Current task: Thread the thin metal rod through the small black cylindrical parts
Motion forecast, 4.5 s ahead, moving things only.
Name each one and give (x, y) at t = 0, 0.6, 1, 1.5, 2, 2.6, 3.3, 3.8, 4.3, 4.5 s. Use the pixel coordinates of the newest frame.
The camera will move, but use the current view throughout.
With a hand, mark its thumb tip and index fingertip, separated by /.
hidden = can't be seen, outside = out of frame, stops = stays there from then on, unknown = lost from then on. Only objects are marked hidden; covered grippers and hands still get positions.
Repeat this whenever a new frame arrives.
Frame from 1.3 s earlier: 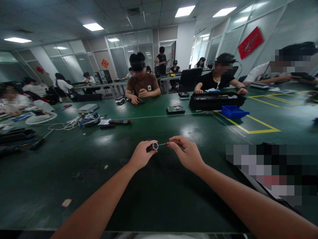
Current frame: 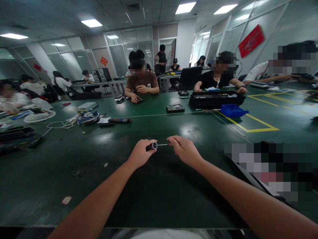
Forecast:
right hand: (171, 139)/(167, 141) (169, 142)/(166, 140) (169, 142)/(166, 138) (170, 141)/(168, 139) (175, 134)/(173, 138) (170, 138)/(169, 140) (173, 137)/(171, 139) (172, 138)/(171, 140) (174, 136)/(174, 140) (175, 136)/(175, 139)

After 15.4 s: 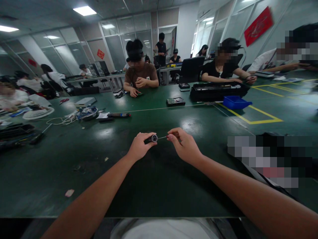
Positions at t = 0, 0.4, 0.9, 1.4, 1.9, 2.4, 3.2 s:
black wristwatch with round silver case: (154, 138) (154, 139) (155, 140) (155, 140) (154, 138) (149, 136) (160, 144)
left hand: (156, 143)/(157, 134) (156, 143)/(157, 135) (157, 145)/(158, 136) (157, 145)/(157, 136) (156, 143)/(156, 134) (155, 138)/(153, 134) (163, 147)/(163, 144)
right hand: (170, 135)/(168, 135) (169, 135)/(168, 135) (172, 132)/(171, 132) (172, 133)/(171, 134) (173, 132)/(172, 133) stops

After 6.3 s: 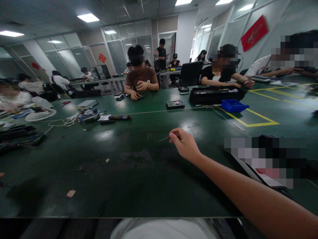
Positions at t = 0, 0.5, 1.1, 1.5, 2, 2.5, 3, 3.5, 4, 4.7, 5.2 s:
black wristwatch with round silver case: hidden hidden (94, 135) (137, 134) (149, 141) (150, 140) (151, 140) (151, 140) (153, 142) (154, 144) (155, 144)
right hand: (171, 134)/(170, 135) (170, 134)/(169, 136) (171, 134)/(169, 134) (170, 135)/(168, 134) (167, 138)/(165, 135) (168, 139)/(164, 135) (167, 139)/(166, 139) (166, 139)/(170, 143) (168, 138)/(166, 141) (168, 138)/(165, 136) (170, 137)/(167, 135)

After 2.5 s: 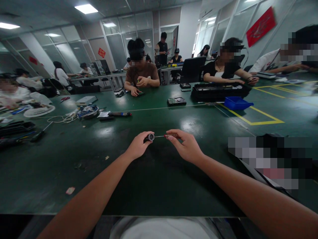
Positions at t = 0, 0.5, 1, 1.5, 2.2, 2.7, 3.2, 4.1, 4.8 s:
left hand: (152, 141)/(154, 134) (153, 142)/(156, 133) (153, 142)/(155, 133) (155, 144)/(157, 136) (155, 145)/(158, 138) (156, 146)/(158, 137) (156, 143)/(158, 134) stops
right hand: (169, 137)/(165, 133) (168, 137)/(167, 137) (168, 137)/(171, 141) (169, 135)/(167, 138) (169, 136)/(166, 134) (171, 135)/(168, 133) (176, 127)/(174, 132) (170, 133)/(169, 135) (171, 134)/(169, 135)

